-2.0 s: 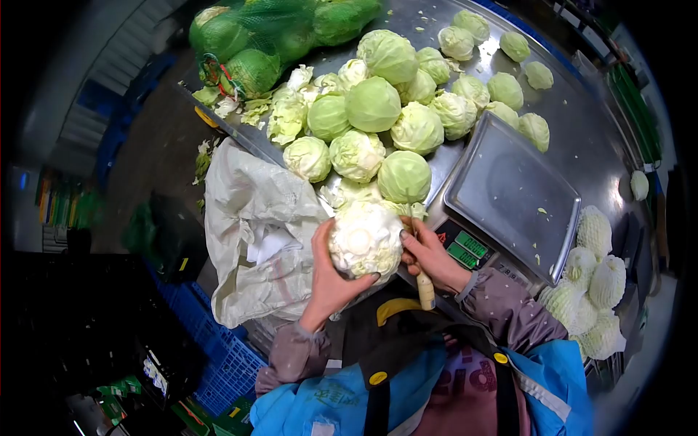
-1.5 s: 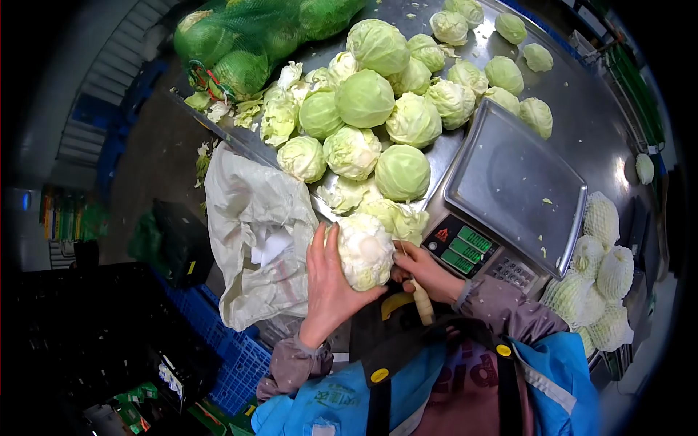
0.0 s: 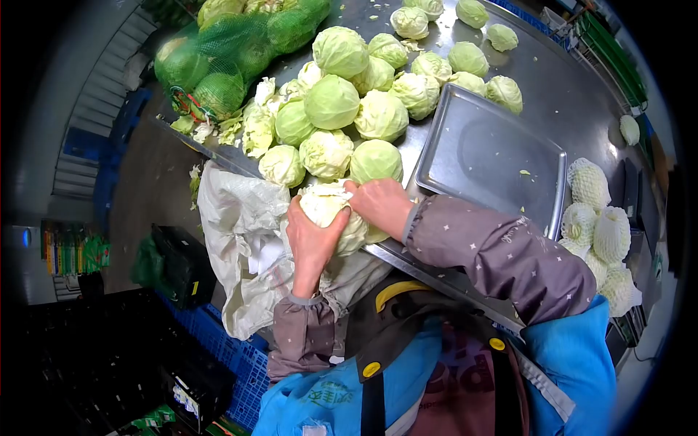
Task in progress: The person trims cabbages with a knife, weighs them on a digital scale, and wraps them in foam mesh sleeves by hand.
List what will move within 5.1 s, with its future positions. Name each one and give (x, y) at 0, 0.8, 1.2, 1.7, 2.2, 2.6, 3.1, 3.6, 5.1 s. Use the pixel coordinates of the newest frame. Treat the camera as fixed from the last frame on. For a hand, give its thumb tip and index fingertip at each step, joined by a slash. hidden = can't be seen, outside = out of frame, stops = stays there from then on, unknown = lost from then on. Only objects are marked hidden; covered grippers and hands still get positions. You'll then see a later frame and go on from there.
pale white cabbage: (330, 216) (330, 238) (331, 235) (318, 243) (316, 235) (329, 213) (329, 220) (330, 218) (317, 231)
curved knife with wooden handle: hidden (359, 196) (342, 211) (353, 170) (343, 161) (376, 168) (369, 172) (333, 207) (343, 182)
torn cabbage leaf: hidden hidden hidden hidden hidden (369, 174) (373, 193) (368, 182) hidden
left hand: (346, 208)/(297, 194) (344, 251)/(291, 224) (355, 251)/(300, 227) (304, 255)/(279, 225) (276, 250)/(286, 200) (291, 224)/(285, 195) (341, 244)/(295, 210) (352, 236)/(301, 202) (330, 252)/(284, 214)
right hand: (365, 199)/(362, 189) (366, 206)/(362, 191) (363, 224)/(346, 204) (354, 199)/(360, 176) (342, 198)/(351, 153) (363, 178)/(357, 179) (376, 193)/(373, 176) (365, 223)/(339, 201) (344, 201)/(350, 189)

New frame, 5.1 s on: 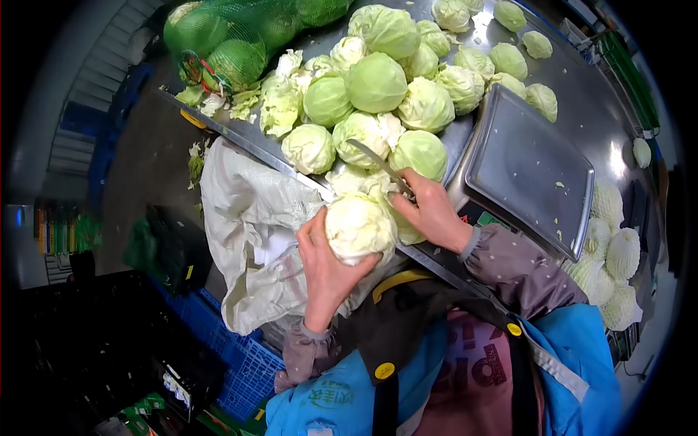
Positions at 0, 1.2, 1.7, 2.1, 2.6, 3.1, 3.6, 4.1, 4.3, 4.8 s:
pale white cabbage: (360, 229) (351, 228) (351, 229) (360, 234) (357, 232) (347, 206) (345, 217) (367, 218) (366, 216) (371, 227)
curved knife with wooden handle: (393, 174) (377, 219) (413, 128) (372, 213) (393, 182) (346, 259) (443, 186) (417, 180) (414, 185) (393, 188)
torn cabbage leaf: hidden (349, 201) (399, 176) hidden hidden hidden hidden hidden hidden hidden
left hand: (371, 253)/(322, 206) (349, 234)/(315, 211) (324, 236)/(317, 216) (350, 243)/(325, 202) (319, 240)/(325, 214) (315, 222)/(328, 201) (300, 221)/(327, 199) (320, 238)/(293, 191) (339, 234)/(320, 200) (379, 264)/(332, 228)
right hand: (394, 197)/(399, 183) (375, 244)/(382, 194) (413, 162)/(407, 143) (401, 212)/(393, 190) (416, 210)/(408, 193) (385, 250)/(368, 232) (444, 217)/(439, 196) (416, 213)/(404, 209) (406, 202)/(413, 214) (396, 201)/(405, 207)

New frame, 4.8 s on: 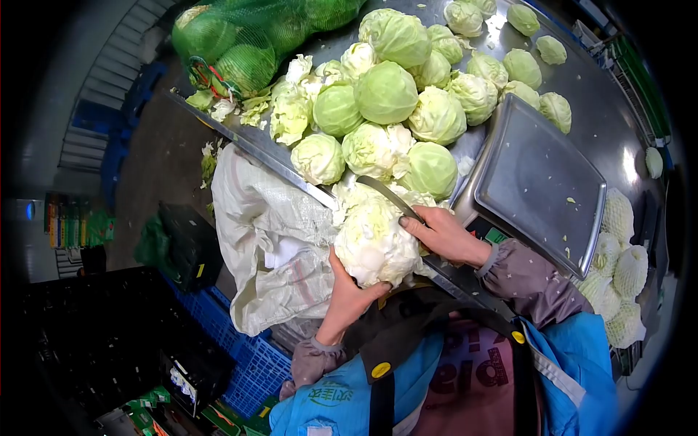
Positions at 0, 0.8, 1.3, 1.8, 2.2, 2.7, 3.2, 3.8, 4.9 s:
pale white cabbage: (377, 242) (391, 227) (369, 250) (365, 271) (370, 272) (397, 275) (359, 240) (355, 241) (344, 241)
curved knife with wooden handle: (400, 204) (396, 203) (393, 203) (370, 245) (394, 206) (371, 211) (361, 276) (421, 131) (417, 134)
torn cabbage leaf: hidden hidden hidden hidden hidden hidden hidden (405, 159) (420, 225)
left hand: (384, 279)/(340, 240) (410, 246)/(364, 209) (366, 269)/(327, 233) (349, 262)/(333, 244) (363, 274)/(339, 247) (380, 285)/(364, 233) (310, 243)/(336, 222) (302, 243)/(337, 217) (292, 249)/(324, 218)
right hand: (402, 218)/(412, 222) (425, 207)/(399, 175) (395, 210)/(398, 194) (377, 253)/(390, 229) (402, 225)/(407, 212) (395, 211)/(400, 202) (392, 277)/(370, 226) (419, 193)/(423, 144) (428, 167)/(414, 143)

